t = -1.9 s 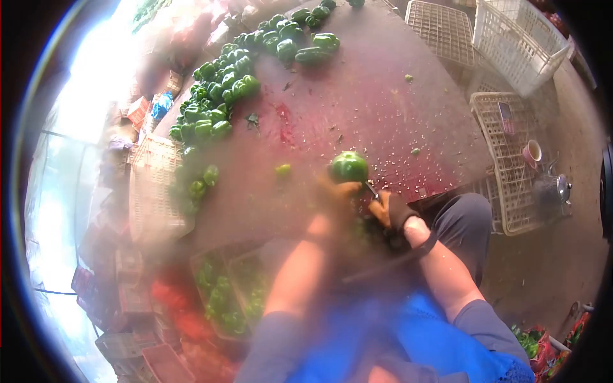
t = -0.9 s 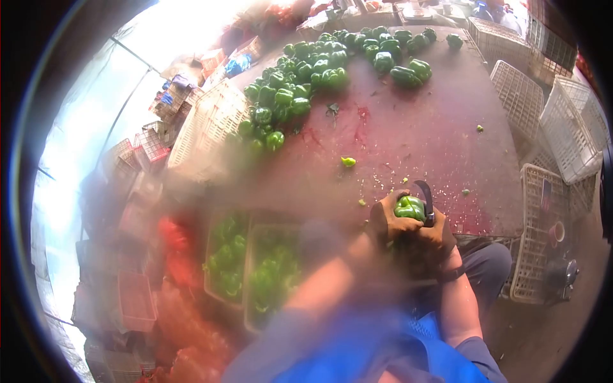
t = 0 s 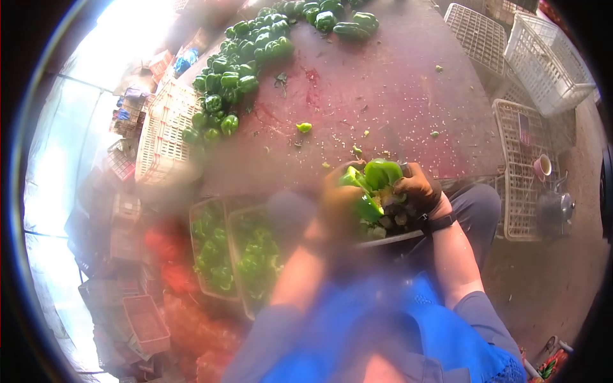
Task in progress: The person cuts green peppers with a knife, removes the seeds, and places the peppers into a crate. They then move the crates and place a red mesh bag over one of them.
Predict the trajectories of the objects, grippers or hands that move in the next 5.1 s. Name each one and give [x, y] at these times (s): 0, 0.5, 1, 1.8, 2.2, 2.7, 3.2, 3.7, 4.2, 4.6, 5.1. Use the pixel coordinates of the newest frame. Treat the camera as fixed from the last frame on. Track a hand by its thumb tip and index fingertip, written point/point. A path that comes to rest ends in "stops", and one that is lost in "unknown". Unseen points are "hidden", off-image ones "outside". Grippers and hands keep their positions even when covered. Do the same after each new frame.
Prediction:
green bell pepper: [372, 184] [372, 180] [369, 188] [357, 206] [350, 209] [226, 267] [238, 254] [240, 266] [203, 268] [190, 242] [194, 223]
curved knife: [403, 161] [410, 145] [390, 157] [383, 161] [393, 153] [384, 155] [373, 103] [363, 103] stops
left hand: [361, 192]/[365, 165] [373, 206]/[363, 162] [370, 212]/[359, 169] [348, 208]/[344, 188] [339, 213]/[338, 191] [213, 273]/[218, 251] [227, 257]/[231, 246] [230, 269]/[229, 269] [203, 267]/[197, 270] [197, 244]/[183, 246] [205, 223]/[190, 227]
right hand: [395, 192]/[383, 179] [389, 178]/[390, 158] [380, 187]/[380, 183] [373, 191]/[368, 184] [383, 184]/[382, 171] [385, 178]/[387, 171] [388, 115]/[387, 101] [291, 143]/[285, 131] [302, 148]/[290, 137] [307, 147]/[294, 136] [308, 148]/[295, 136]

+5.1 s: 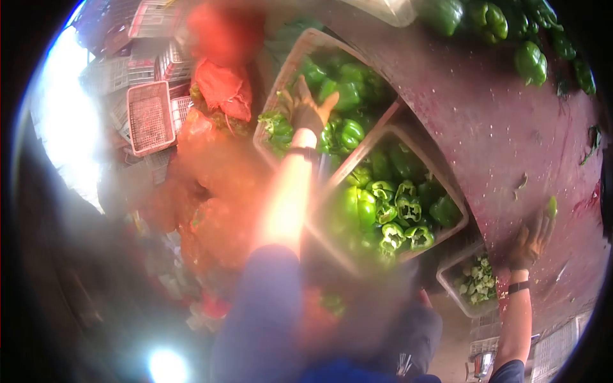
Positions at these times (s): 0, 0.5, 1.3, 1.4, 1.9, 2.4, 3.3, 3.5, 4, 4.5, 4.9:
left hand: [336, 97]/[297, 77] [337, 95]/[312, 72] [344, 107]/[317, 84] [345, 105]/[317, 82] [348, 103]/[319, 83] [348, 107]/[323, 78] [321, 65]/[319, 46] [321, 61]/[321, 47] [331, 58]/[332, 43] [327, 78]/[325, 55] [321, 96]/[324, 67]
right hand: [528, 227]/[541, 210] [529, 225]/[542, 207] [532, 223]/[543, 210] [532, 223]/[543, 210] [530, 226]/[542, 211] [536, 227]/[545, 211] [521, 204]/[538, 206] stops

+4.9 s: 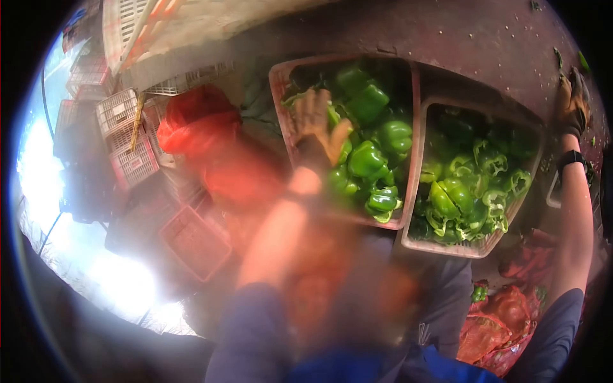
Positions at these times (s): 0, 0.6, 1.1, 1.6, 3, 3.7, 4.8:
left hand: [341, 121]/[320, 92] [347, 135]/[310, 104] [345, 189]/[318, 165] [333, 137]/[310, 119] [400, 91]/[374, 61] [454, 212]/[452, 185] [306, 215]/[302, 205]

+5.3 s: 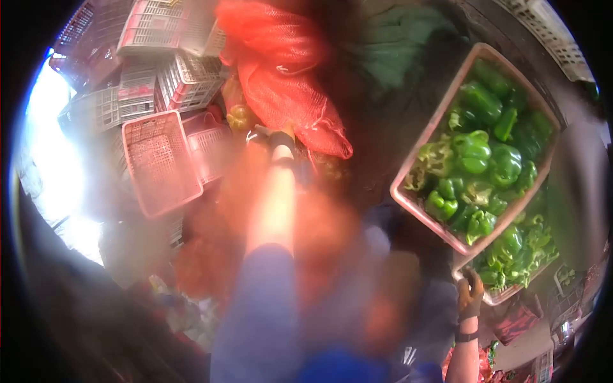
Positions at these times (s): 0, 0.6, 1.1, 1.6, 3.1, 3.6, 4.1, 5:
red mesh bag: [295, 107] [346, 169] [381, 180] [465, 148] [476, 164] [484, 168] stops
left hand: [291, 120]/[262, 130] [345, 304]/[355, 301] [314, 286]/[326, 274] [386, 250]/[388, 245] [460, 131]/[460, 120] [443, 146]/[430, 121] [339, 192]/[341, 182] [350, 153]/[347, 134]
right hand: [462, 281]/[465, 268] [389, 207]/[375, 196] [467, 174]/[455, 147] [492, 331]/[524, 293] [551, 156]/[552, 151] [553, 213]/[565, 200] [511, 351]/[515, 339] unknown

